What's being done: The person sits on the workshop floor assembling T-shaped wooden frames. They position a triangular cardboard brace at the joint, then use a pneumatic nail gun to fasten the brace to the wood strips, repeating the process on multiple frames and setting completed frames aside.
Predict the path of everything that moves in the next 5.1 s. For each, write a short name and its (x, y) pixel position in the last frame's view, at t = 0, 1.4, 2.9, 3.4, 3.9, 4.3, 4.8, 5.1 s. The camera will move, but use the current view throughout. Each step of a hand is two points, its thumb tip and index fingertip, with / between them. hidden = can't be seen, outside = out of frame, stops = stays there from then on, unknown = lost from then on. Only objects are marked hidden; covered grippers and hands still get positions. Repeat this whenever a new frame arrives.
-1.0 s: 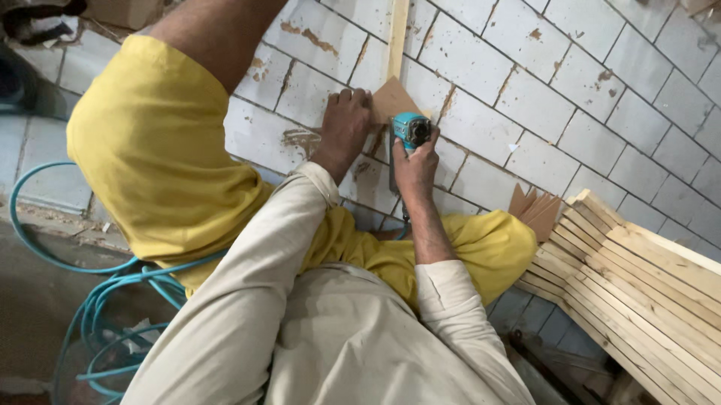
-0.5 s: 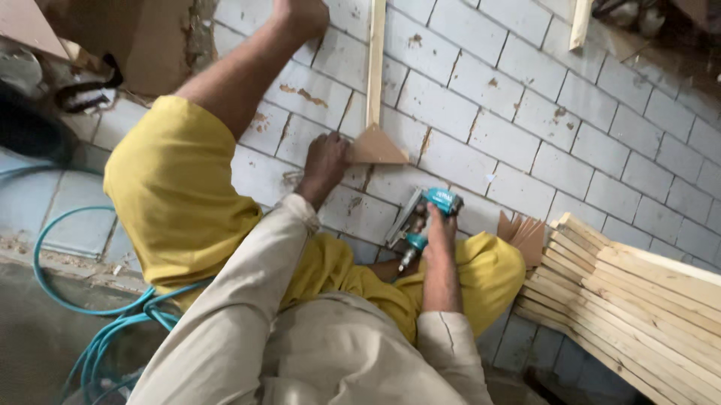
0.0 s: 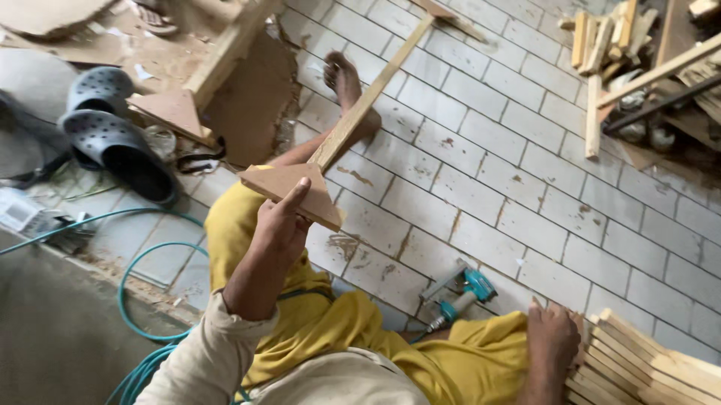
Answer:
T-shaped wooden frame with triangular brace: (349, 121) (344, 34) outside outside (438, 100) (445, 116) (377, 77) (257, 49)
left hand: (304, 182)/(310, 177) (313, 93)/(325, 96) (333, 62)/(338, 27) (314, 60)/(318, 55) (369, 156)/(374, 153) (386, 172)/(387, 167) (325, 142)/(333, 140) (223, 105)/(233, 97)
right hand: (530, 306)/(549, 312) (516, 302)/(525, 309) unknown

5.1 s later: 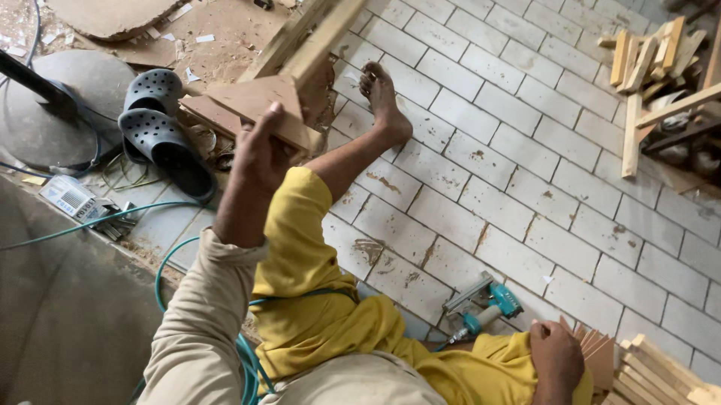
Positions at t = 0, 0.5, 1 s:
T-shaped wooden frame with triangular brace: (310, 56) (247, 49) (242, 65)
left hand: (275, 108)/(283, 100) (225, 87)/(226, 76) (217, 91)/(223, 86)

